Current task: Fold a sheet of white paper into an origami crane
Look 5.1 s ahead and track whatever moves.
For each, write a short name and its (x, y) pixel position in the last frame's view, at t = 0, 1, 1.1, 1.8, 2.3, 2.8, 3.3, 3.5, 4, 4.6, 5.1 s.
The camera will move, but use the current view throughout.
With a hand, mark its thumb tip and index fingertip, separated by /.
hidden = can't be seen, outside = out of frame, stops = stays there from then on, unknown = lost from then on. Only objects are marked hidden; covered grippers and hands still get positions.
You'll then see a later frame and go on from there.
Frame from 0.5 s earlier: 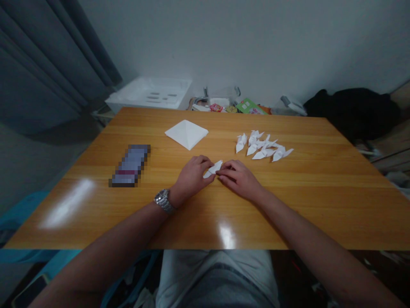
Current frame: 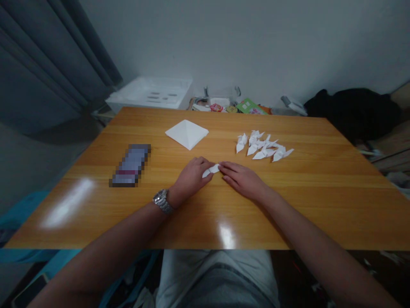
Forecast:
left hand: (212, 173)/(216, 166) (211, 182)/(216, 171) (211, 183)/(216, 170) (213, 184)/(216, 170) (215, 185)/(215, 169) (214, 181)/(216, 170) (211, 182)/(217, 170) (211, 182)/(217, 170) (212, 184)/(216, 171) (214, 178)/(215, 172) (212, 175)/(213, 173)
right hand: (225, 178)/(216, 169) (226, 174)/(221, 166) (226, 173)/(221, 166) (222, 178)/(219, 162) (218, 182)/(215, 165) (223, 177)/(220, 162) (215, 181)/(213, 163) (215, 179)/(213, 163) (218, 178)/(216, 161) (222, 174)/(221, 159) (223, 173)/(218, 166)

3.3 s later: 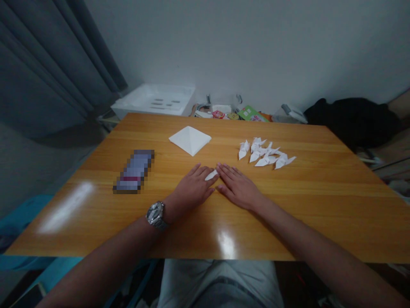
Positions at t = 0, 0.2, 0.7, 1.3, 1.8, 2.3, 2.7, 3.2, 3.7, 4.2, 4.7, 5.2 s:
partly folded white paper crane: (213, 174) (214, 174) (216, 174) (218, 172) (220, 176) (219, 177) (221, 176) (221, 180) (214, 183) (215, 184) (217, 184) (218, 181)
left hand: (214, 188)/(220, 176) (214, 188)/(220, 176) (214, 190)/(218, 177) (217, 185)/(218, 178) (215, 182)/(216, 179) (214, 181)/(215, 178) (217, 178)/(216, 178) (218, 179)/(219, 179) (214, 177)/(215, 177) (215, 179)/(217, 177) (218, 186)/(218, 180) (220, 193)/(221, 186)
right hand: (218, 187)/(215, 169) (218, 186)/(216, 169) (221, 184)/(219, 167) (225, 181)/(224, 166) (226, 180)/(221, 172) (226, 181)/(222, 177) (227, 177)/(224, 178) (228, 176)/(223, 177) (225, 180)/(219, 176) (225, 183)/(218, 177) (226, 184)/(218, 176) (228, 182)/(219, 175)

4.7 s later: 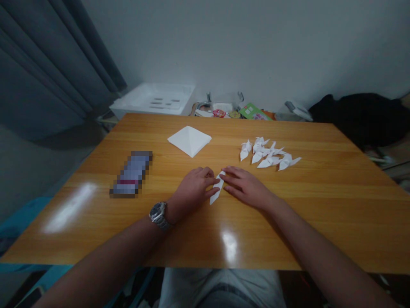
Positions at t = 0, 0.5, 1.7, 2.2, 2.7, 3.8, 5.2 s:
partly folded white paper crane: (218, 187) (218, 183) (219, 182) (219, 184) (220, 185) (220, 185) (220, 177)
right hand: (227, 187)/(219, 178) (229, 184)/(220, 177) (228, 180)/(222, 171) (229, 179)/(222, 171) (229, 182)/(222, 179) (226, 187)/(221, 189) (224, 185)/(223, 186)

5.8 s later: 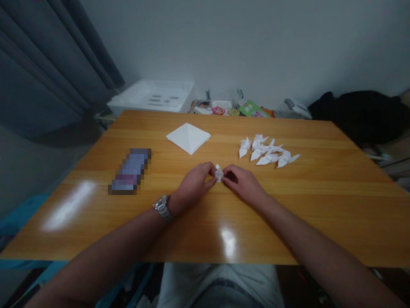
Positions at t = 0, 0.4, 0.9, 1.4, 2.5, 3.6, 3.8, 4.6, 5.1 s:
left hand: (217, 178)/(215, 176) (215, 177)/(213, 173) (216, 177)/(215, 168) (216, 176)/(214, 168) (215, 178)/(217, 174) (215, 189)/(221, 178) stops
right hand: (223, 180)/(222, 177) (223, 179)/(222, 178) (223, 179)/(220, 178) (223, 180)/(218, 180) (224, 181)/(216, 172) (227, 176)/(224, 177) (226, 178)/(223, 176) (221, 185)/(219, 167) (225, 182)/(226, 164)

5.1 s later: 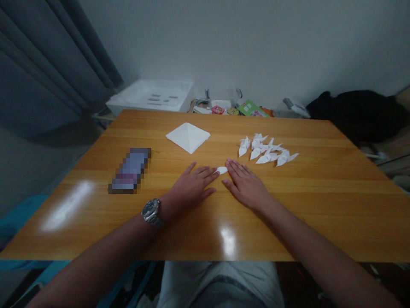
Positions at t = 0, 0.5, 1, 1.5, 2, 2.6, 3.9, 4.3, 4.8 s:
left hand: (215, 189)/(220, 175) (216, 190)/(221, 174) (215, 190)/(219, 176) (215, 189)/(219, 176) (215, 186)/(218, 176) (215, 185)/(219, 175) (215, 181)/(215, 179) stops
right hand: (225, 181)/(226, 163) (219, 185)/(216, 167) (219, 187)/(217, 167) (227, 182)/(225, 165) (226, 181)/(224, 165) (229, 174)/(224, 167) (224, 180)/(221, 181) (224, 180)/(221, 179) (222, 179)/(218, 174)

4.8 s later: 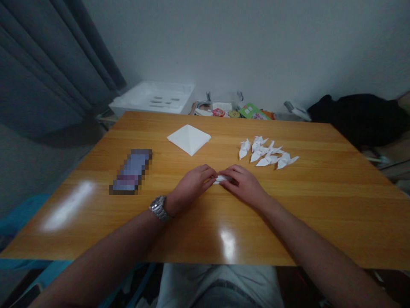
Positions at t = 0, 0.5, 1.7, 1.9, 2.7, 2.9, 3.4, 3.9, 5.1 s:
right hand: (222, 181)/(218, 176) (222, 179)/(221, 179) (222, 179)/(221, 180) (222, 179)/(222, 180) (224, 180)/(224, 181) (223, 180)/(223, 182) (225, 180)/(224, 181) (225, 178)/(225, 181) (223, 181)/(222, 181)

